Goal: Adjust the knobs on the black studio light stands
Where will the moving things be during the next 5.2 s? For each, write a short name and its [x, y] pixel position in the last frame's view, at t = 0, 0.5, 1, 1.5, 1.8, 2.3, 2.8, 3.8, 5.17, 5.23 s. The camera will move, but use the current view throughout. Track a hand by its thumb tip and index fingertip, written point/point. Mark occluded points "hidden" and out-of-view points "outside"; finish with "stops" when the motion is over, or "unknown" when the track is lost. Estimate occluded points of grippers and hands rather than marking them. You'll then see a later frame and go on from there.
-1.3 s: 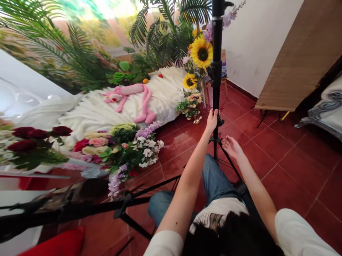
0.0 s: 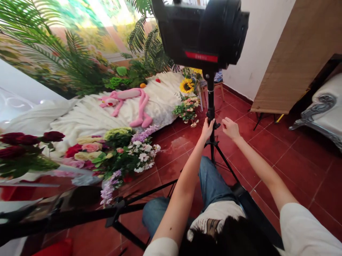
black light stand with boxy ZHEYU light: [211, 112] [209, 105] [207, 102] [207, 100] [209, 105] [209, 107] [209, 107] [208, 107] [175, 159] [175, 159]
left hand: [213, 117]/[213, 118] [215, 141]/[213, 135] [197, 127]/[200, 128] [216, 120]/[211, 114] [214, 121]/[211, 116] [210, 121]/[208, 118] [205, 121]/[206, 121] [207, 122]/[207, 122] [193, 137]/[195, 138] [186, 142]/[188, 143]
right hand: [224, 124]/[223, 126] [204, 108]/[208, 101] [202, 103]/[206, 95] [201, 101]/[205, 89] [204, 113]/[207, 104] [218, 129]/[221, 126] [214, 119]/[217, 132] [215, 123]/[218, 129] [217, 121]/[218, 130] [217, 120]/[217, 130]

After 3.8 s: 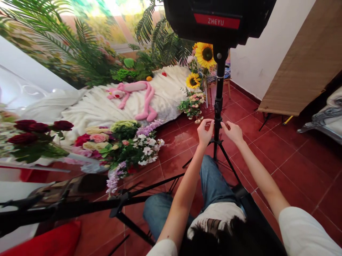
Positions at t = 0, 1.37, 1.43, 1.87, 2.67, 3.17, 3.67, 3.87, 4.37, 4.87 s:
black light stand with round dome lamp: [59, 212] [59, 212] [59, 212] [59, 212] outside outside outside outside outside outside
black light stand with boxy ZHEYU light: [218, 107] [181, 159] stops
left hand: [214, 121]/[214, 122] [198, 136]/[200, 138] [191, 141]/[193, 142] [100, 209]/[105, 206] [19, 220]/[27, 209] [36, 211]/[38, 207] [44, 207]/[41, 208] [42, 209]/[34, 211] unknown
right hand: [222, 123]/[225, 129] [224, 120]/[224, 130] [225, 120]/[224, 130] [215, 126]/[209, 135] [57, 194]/[67, 198] [67, 187]/[75, 194] [57, 197]/[56, 195] [29, 229]/[36, 212] outside/[3, 231] outside

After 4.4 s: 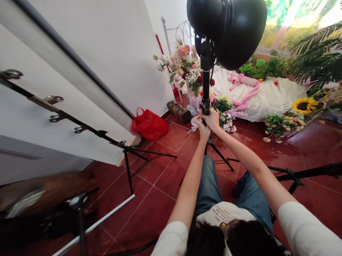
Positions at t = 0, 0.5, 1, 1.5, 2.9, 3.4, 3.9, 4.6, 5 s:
black light stand with round dome lamp: [206, 105] [205, 97] [206, 98] [206, 100] [205, 100] [206, 100] [205, 100] [205, 101] [247, 131]
right hand: [198, 108]/[202, 115] [195, 83]/[199, 90] [210, 113]/[208, 117] [208, 112]/[207, 115] [213, 116]/[209, 115] [212, 114]/[208, 118] [209, 111]/[215, 119] [240, 149]/[243, 154] [271, 173]/[271, 179]

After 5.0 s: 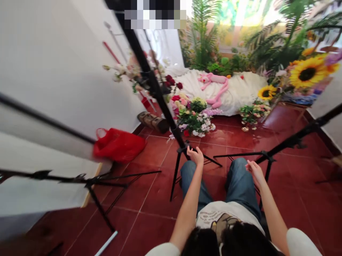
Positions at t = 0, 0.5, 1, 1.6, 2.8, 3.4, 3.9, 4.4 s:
black light stand with boxy ZHEYU light: [305, 132] [305, 132] [304, 127] [304, 126] [308, 123] [317, 120] [314, 120] [318, 120]
left hand: [197, 146]/[190, 144] [278, 141]/[277, 138] [302, 140]/[296, 136] [302, 140]/[297, 137] [304, 139]/[301, 133] [301, 134]/[299, 134] [303, 133]/[299, 134] unknown
right hand: [247, 161]/[249, 166] [290, 163]/[286, 170] [310, 143]/[303, 145] [304, 147]/[308, 149] [307, 116]/[306, 119] [334, 95]/[323, 104] [308, 132]/[317, 132] [307, 140]/[297, 147]

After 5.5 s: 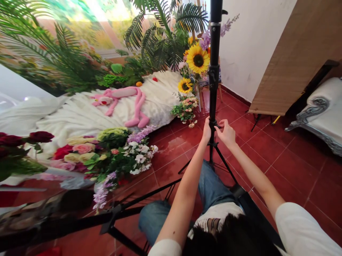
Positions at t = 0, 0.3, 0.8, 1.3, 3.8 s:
black light stand with round dome lamp: [53, 229] [53, 229] [53, 229] [53, 229] outside
black light stand with boxy ZHEYU light: [213, 103] [213, 102] [197, 143] stops
left hand: [207, 118]/[213, 117] [208, 119]/[213, 117] [197, 129]/[203, 130] [184, 155]/[187, 160] outside/[17, 238]
right hand: [216, 126]/[219, 124] [217, 124]/[220, 124] [217, 122]/[218, 124] [217, 122]/[219, 124] [40, 223]/[39, 220]

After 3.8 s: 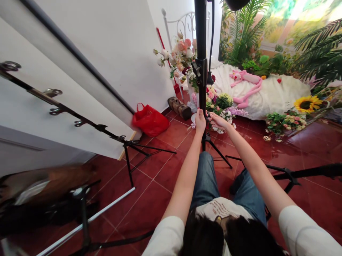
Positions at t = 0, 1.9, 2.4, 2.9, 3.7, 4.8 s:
black light stand with round dome lamp: [203, 98] [203, 104] stops
right hand: [209, 117]/[208, 115] [197, 115]/[203, 98] [212, 122]/[210, 114] [209, 123]/[206, 115] [210, 114]/[207, 112] [202, 107]/[207, 112]

